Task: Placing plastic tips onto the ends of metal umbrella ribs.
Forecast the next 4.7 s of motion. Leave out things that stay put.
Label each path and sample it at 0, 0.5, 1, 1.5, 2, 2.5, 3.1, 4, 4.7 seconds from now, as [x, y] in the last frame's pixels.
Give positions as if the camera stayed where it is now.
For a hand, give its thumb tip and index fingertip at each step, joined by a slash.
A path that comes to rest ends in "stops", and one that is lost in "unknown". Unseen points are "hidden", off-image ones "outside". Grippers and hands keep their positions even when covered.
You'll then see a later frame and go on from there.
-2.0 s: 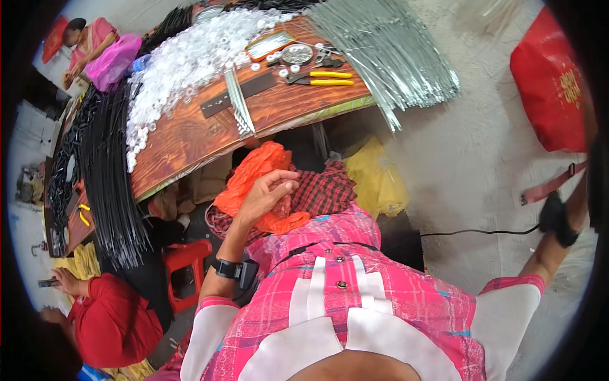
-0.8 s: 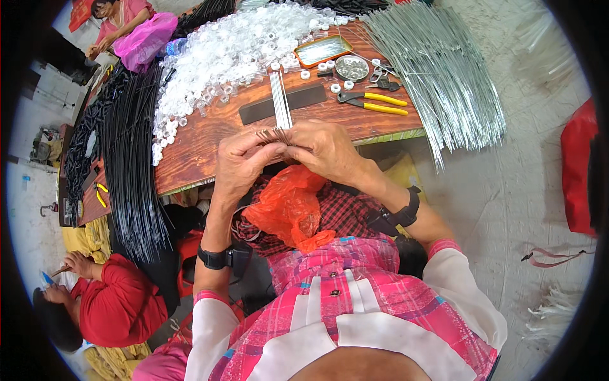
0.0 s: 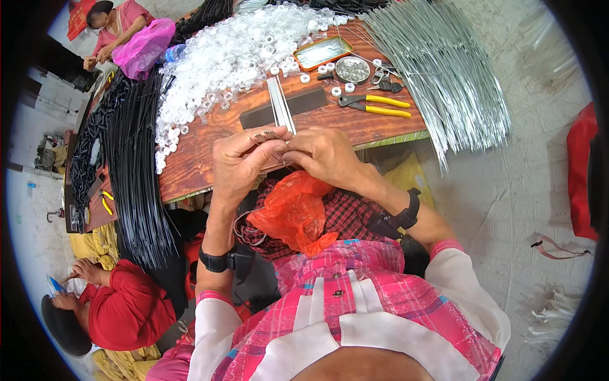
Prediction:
left hand: [277, 143]/[281, 130] [289, 148]/[291, 134] [287, 142]/[291, 126] [287, 151]/[291, 139] [286, 151]/[288, 136] [280, 142]/[283, 131] [283, 154]/[287, 142] [280, 134]/[285, 125] [280, 136]/[283, 125]
right hand: [288, 158]/[289, 150] [289, 161]/[288, 152] [283, 160]/[282, 148] [288, 163]/[287, 155] [284, 163]/[284, 151] [288, 168]/[285, 153] [316, 55]/[315, 55] [300, 121]/[284, 117] [304, 118]/[284, 115]

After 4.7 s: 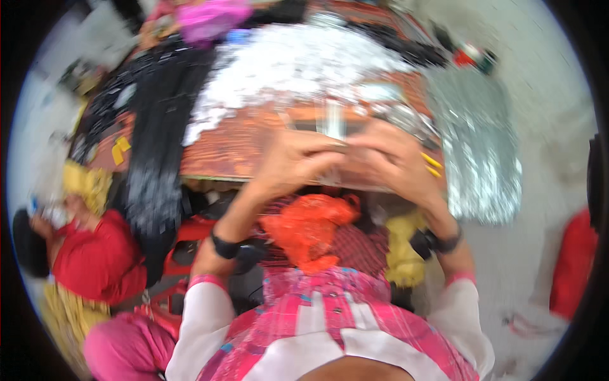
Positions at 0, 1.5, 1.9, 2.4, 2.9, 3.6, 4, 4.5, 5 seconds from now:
bundle of metal umbrella ribs: [332, 133] [352, 143] [353, 142] [351, 142] [354, 142] [354, 141] [357, 157] [357, 157] [357, 152]
left hand: [338, 160]/[342, 151] [359, 168]/[365, 161] [360, 168]/[363, 162] [358, 166]/[362, 161] [359, 172]/[361, 165] [365, 178]/[373, 164] [358, 165]/[365, 145] [351, 167]/[355, 158] [350, 169]/[356, 161]
right hand: [367, 153]/[352, 144] [377, 163]/[373, 152] [377, 159]/[373, 150] [375, 164]/[374, 151] [370, 165]/[374, 156] [370, 166]/[371, 156] [377, 153]/[374, 145] [375, 158]/[373, 151] [373, 162]/[371, 153]

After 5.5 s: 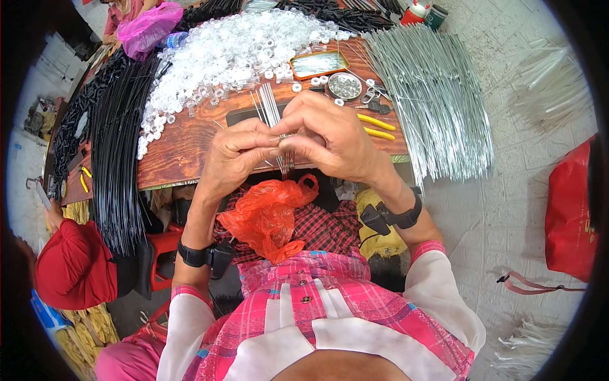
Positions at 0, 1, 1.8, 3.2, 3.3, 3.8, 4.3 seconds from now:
thin metal wire: hidden [300, 142] [304, 135] [280, 164] [278, 160] [266, 171] [273, 175]
left hand: [276, 152]/[281, 144] [290, 169]/[299, 151] [207, 132]/[206, 128] [278, 164]/[290, 138] [278, 160]/[290, 132] [280, 169]/[276, 123] [286, 178]/[274, 124]
right hand: [286, 143]/[282, 132] [284, 173]/[279, 160] [287, 163]/[281, 157] [271, 173]/[264, 166] [270, 173]/[262, 167] [285, 173]/[273, 158] [313, 69]/[314, 67]

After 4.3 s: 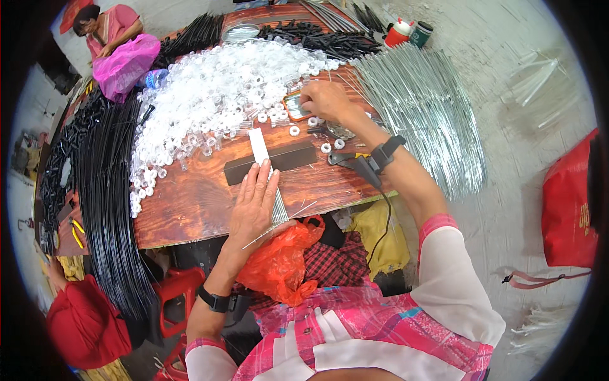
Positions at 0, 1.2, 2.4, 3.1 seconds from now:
thin metal wire: [280, 225] [283, 240] hidden [294, 244]
right hand: [305, 105]/[306, 103] [299, 108]/[300, 106] [271, 131]/[266, 129] [267, 129]/[264, 125]

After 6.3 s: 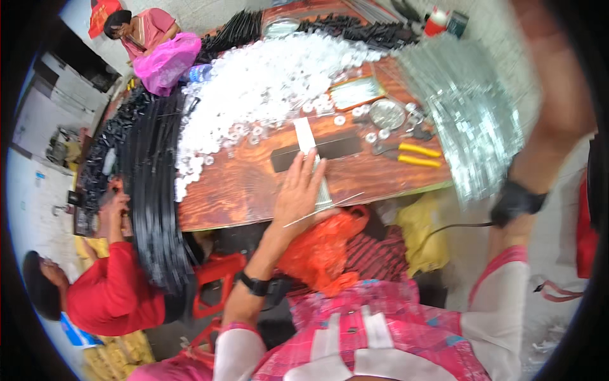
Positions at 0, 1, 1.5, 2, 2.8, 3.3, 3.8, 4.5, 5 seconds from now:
bundle of metal umbrella ribs: [314, 164] [318, 162] [314, 160] [313, 159] [356, 203] [341, 183] [356, 207] [418, 211] [444, 189]
orange plastic bag: [319, 250] [319, 250] [319, 250] [319, 250] [319, 250] [319, 250] [319, 250] [319, 276] [353, 260]
thin metal wire: [324, 210] [325, 206] [305, 191] [310, 177] hidden hidden hidden hidden hidden
left hand: [333, 211]/[318, 159] [333, 203]/[325, 155] [324, 193]/[325, 153] [307, 195]/[324, 156] [351, 246]/[357, 246] [342, 246]/[342, 246] [341, 262]/[340, 251] [304, 263]/[306, 260] [359, 272]/[365, 266]

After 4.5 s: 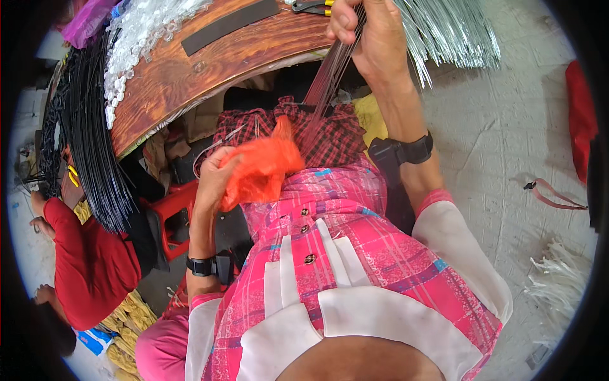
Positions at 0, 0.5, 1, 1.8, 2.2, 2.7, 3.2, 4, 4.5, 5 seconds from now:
bundle of metal umbrella ribs: [344, 48] [366, 4] outside outside outside [436, 22] [461, 36] [464, 67] [474, 67] [479, 72]
orange plastic bag: [260, 170] [303, 150] [304, 156] [299, 150] [297, 158] [272, 73] hidden hidden hidden hidden
left hand: [241, 157]/[244, 153] [312, 163]/[318, 155] [296, 180]/[307, 167] [289, 170]/[292, 162] [278, 177]/[284, 160] [239, 79]/[246, 58] unknown
right hand: outside outside outside outside/[342, 3] outside/[344, 7] outside/[427, 10] [471, 45]/[438, 57] [466, 80]/[442, 89] [483, 78]/[451, 82] [487, 84]/[456, 86]

